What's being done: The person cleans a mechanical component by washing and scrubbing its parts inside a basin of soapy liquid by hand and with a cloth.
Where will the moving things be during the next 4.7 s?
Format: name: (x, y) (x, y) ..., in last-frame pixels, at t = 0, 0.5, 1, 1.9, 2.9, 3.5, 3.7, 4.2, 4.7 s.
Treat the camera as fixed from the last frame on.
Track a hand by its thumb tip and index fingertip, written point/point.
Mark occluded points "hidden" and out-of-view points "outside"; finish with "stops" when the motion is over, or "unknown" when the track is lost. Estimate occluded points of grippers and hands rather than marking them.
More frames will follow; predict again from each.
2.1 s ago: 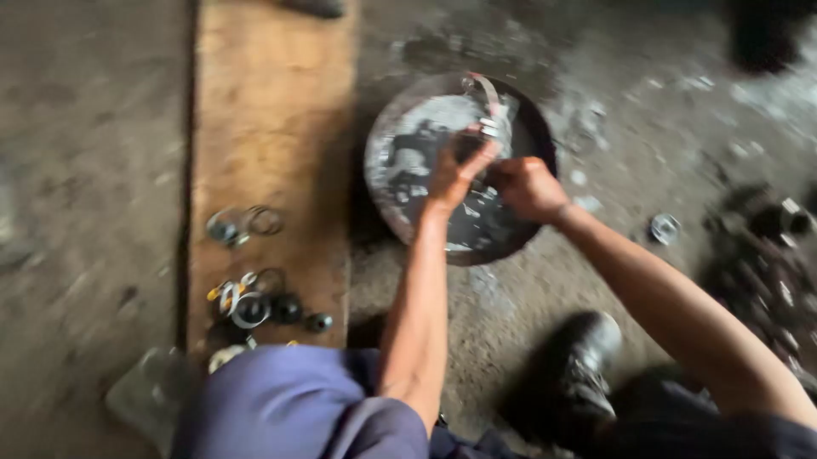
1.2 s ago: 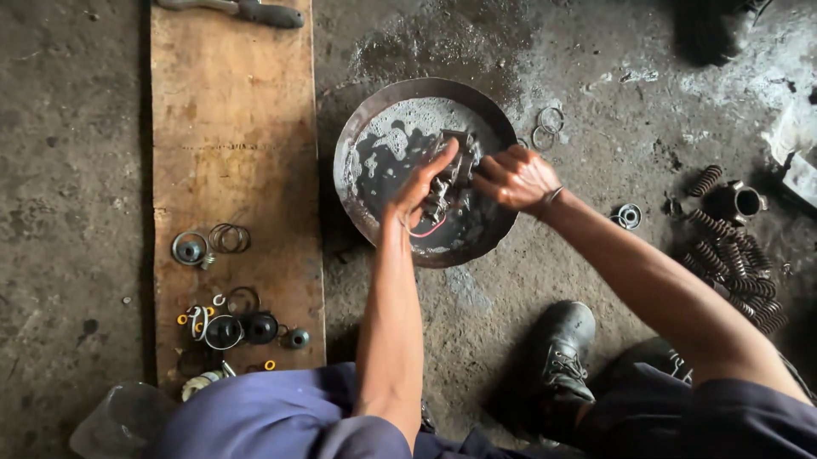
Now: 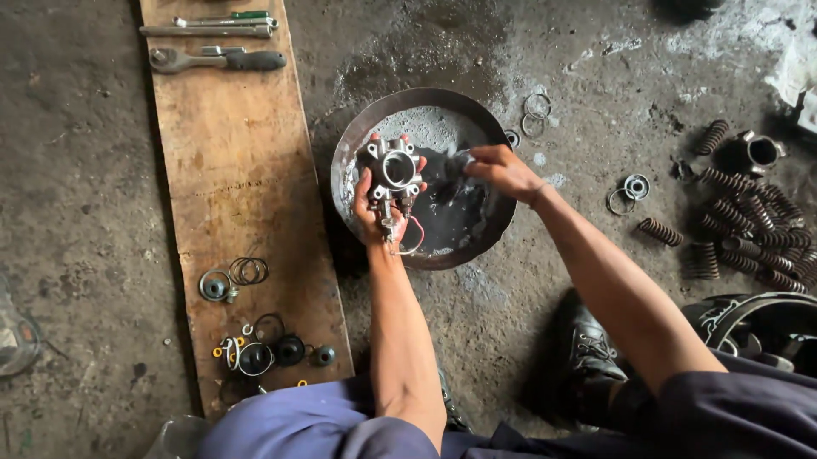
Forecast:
metal valve housing with red wire: (396, 172) (396, 172) (400, 177) (421, 188) (428, 192) (437, 186) (425, 188) (445, 186) (406, 183)
small dark wet cloth: (460, 163) (437, 181) (426, 166) (388, 116) (406, 160) (417, 138) (422, 145) (419, 134) (452, 187)
left hand: (365, 171)/(377, 136) (365, 172)/(380, 140) (372, 167)/(388, 151) (396, 159)/(396, 147) (405, 167)/(410, 160) (416, 159)/(418, 153) (408, 161)/(414, 157) (427, 167)/(428, 157) (376, 172)/(407, 166)
right hand: (472, 167)/(468, 159) (439, 197)/(435, 175) (443, 185)/(451, 148) (368, 120)/(370, 112) (405, 151)/(407, 142) (420, 124)/(426, 123) (416, 151)/(424, 151) (424, 124)/(434, 120) (457, 168)/(461, 134)

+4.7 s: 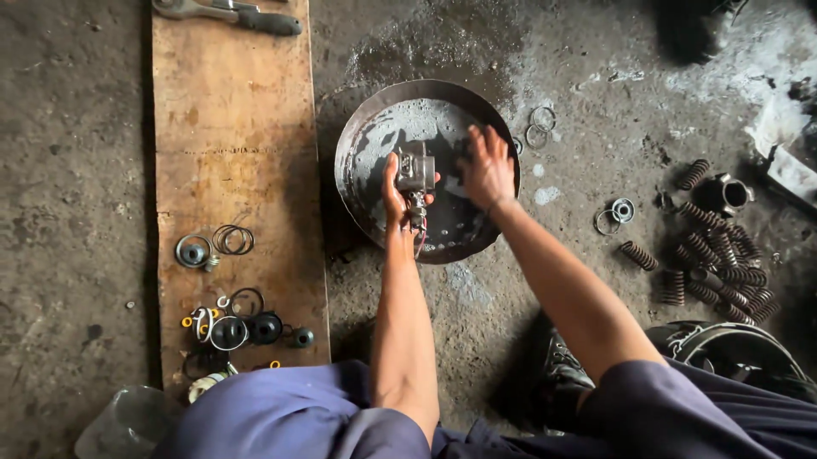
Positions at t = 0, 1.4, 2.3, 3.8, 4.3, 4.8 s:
metal valve housing with red wire: (415, 172) (411, 164) (401, 165) (394, 160) (434, 171) (433, 172)
small dark wet cloth: (457, 182) (452, 166) hidden hidden (472, 151) (458, 156)
left hand: (388, 156)/(417, 155) (431, 147)/(387, 149) (370, 159)/(397, 152) (362, 159)/(393, 148) (407, 155)/(426, 153) (419, 175)/(432, 169)
right hand: (464, 164)/(475, 132) (462, 148)/(459, 163) (456, 165)/(469, 139) (447, 194)/(441, 175) (482, 151)/(468, 159) (448, 125)/(446, 133)

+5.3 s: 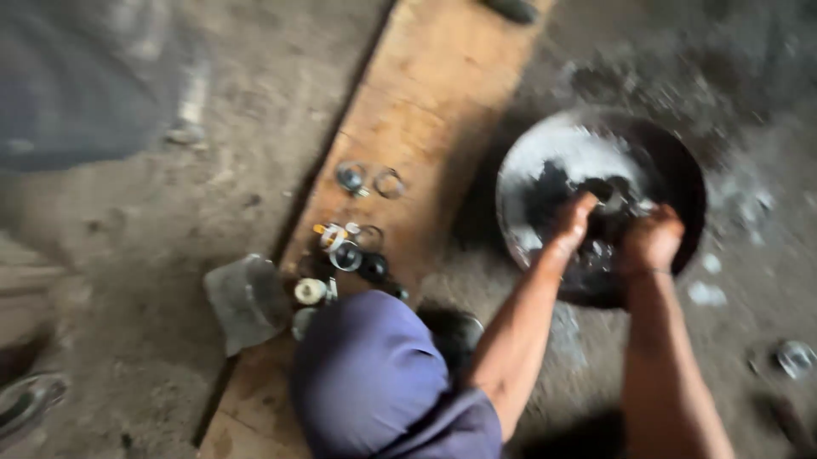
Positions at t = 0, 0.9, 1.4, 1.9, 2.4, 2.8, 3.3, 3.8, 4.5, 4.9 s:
metal valve housing with red wire: (610, 209) (590, 196) (580, 195) (581, 207) (603, 206) (592, 198) (593, 202) (595, 199) (630, 209) (633, 227)
small dark wet cloth: (642, 210) (641, 206) (626, 224) (618, 191) (626, 186) (630, 221) hidden hidden (698, 214) (654, 184)
left hand: (595, 191)/(599, 196) (564, 185)/(598, 203) (571, 196)/(593, 199) (573, 182)/(597, 183) (598, 185)/(621, 192) (566, 175)/(598, 192) (563, 168)/(610, 192) (564, 169)/(600, 193) (640, 239)/(634, 185) (651, 261)/(644, 204)
right hand: (647, 207)/(639, 199) (619, 241)/(632, 217) (625, 230)/(632, 214) (601, 207)/(613, 189) (632, 202)/(643, 181) (642, 243)/(642, 214) (605, 249)/(606, 222) (619, 233)/(635, 206) (687, 209)/(682, 214) (650, 185)/(664, 186)

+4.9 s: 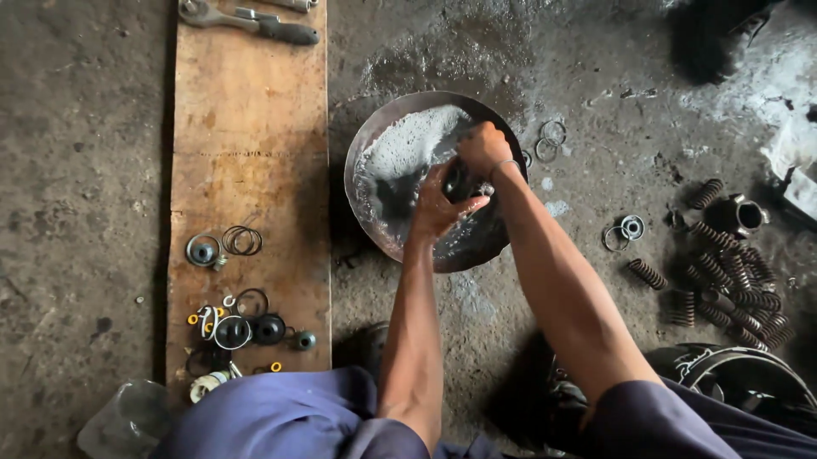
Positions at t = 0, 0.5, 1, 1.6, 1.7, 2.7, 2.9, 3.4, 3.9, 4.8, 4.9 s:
metal valve housing with red wire: (460, 182) (448, 175) (458, 175) (428, 185) (427, 187) (407, 189) (407, 189) (415, 188) (386, 174) (408, 184) (410, 182)
small dark wet cloth: (462, 138) (454, 132) (460, 147) (470, 172) (483, 166) (447, 180) (448, 176) (449, 152) hidden hidden hidden
left hand: (486, 203)/(457, 160) (468, 198)/(444, 157) (475, 200)/(450, 141) (407, 161)/(432, 166) (407, 163)/(429, 166) (382, 162)/(397, 168) (380, 166)/(395, 170) (376, 162)/(393, 163) (392, 148)/(404, 148) (408, 194)/(366, 159) (406, 192)/(366, 156)
right hand: (460, 140)/(471, 136) (456, 143)/(465, 133) (475, 146)/(455, 159) (450, 169)/(453, 162) (465, 160)/(466, 161) (447, 183)/(455, 171) (443, 205)/(444, 180) (422, 159)/(418, 144) (388, 158)/(388, 143) (420, 195)/(419, 191) (418, 195)/(412, 193)

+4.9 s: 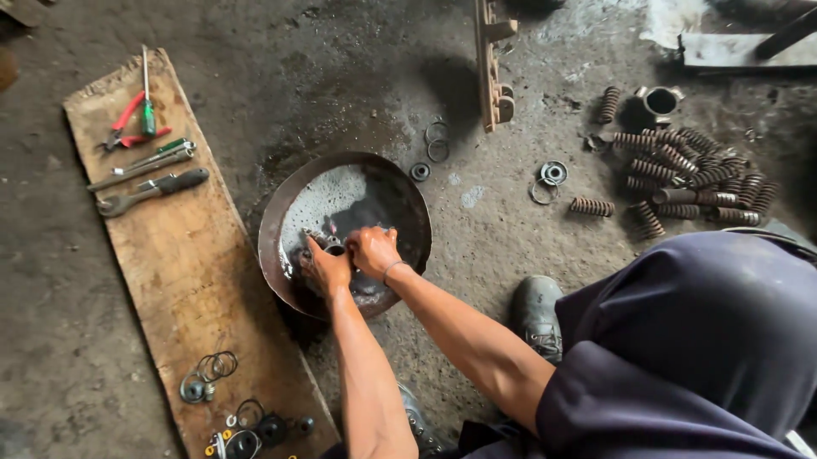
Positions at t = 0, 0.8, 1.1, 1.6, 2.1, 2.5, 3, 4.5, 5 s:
metal valve housing with red wire: (328, 247) (346, 263) stops
left hand: (352, 246)/(305, 235) (330, 243)/(322, 229) (328, 233)/(327, 214) (323, 232)/(335, 213) (325, 237)/(324, 211) (322, 236)/(325, 212) (323, 243)/(316, 211) (309, 248)/(313, 213) (325, 243)/(326, 217)
right hand: (355, 248)/(351, 247) (344, 246)/(338, 238) (339, 248)/(332, 235) (336, 251)/(333, 241) (334, 242)/(330, 231) (330, 251)/(329, 238) (335, 245)/(327, 236) (322, 254)/(318, 246) (332, 247)/(332, 240)

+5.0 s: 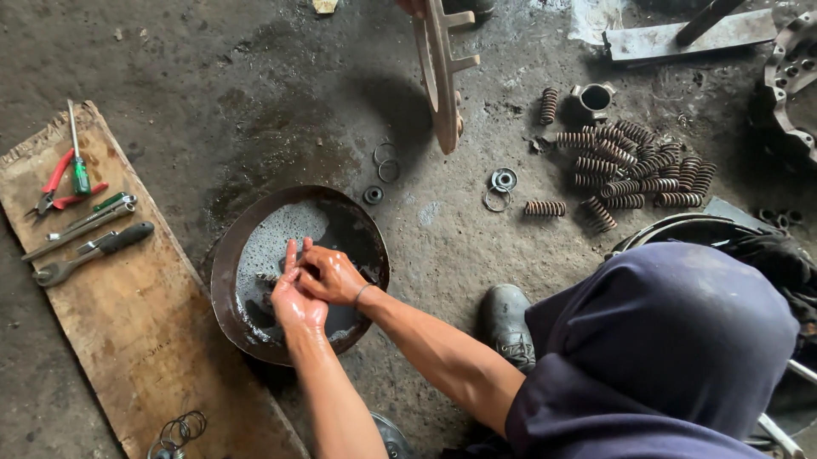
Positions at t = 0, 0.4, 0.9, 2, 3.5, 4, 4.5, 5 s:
metal valve housing with red wire: (269, 286) hidden hidden (240, 293) (367, 219) (352, 218) (338, 217) (326, 217)
left hand: (295, 270)/(294, 242) (298, 263)/(296, 236) (292, 270)/(293, 237) (315, 280)/(277, 272) (314, 286)/(259, 287) unknown
right hand: (302, 275)/(301, 267) (306, 266)/(301, 262) (303, 274)/(300, 267) (338, 271)/(339, 258) (306, 282)/(312, 255) (302, 276)/(306, 250) (310, 274)/(313, 249) (310, 274)/(311, 244)

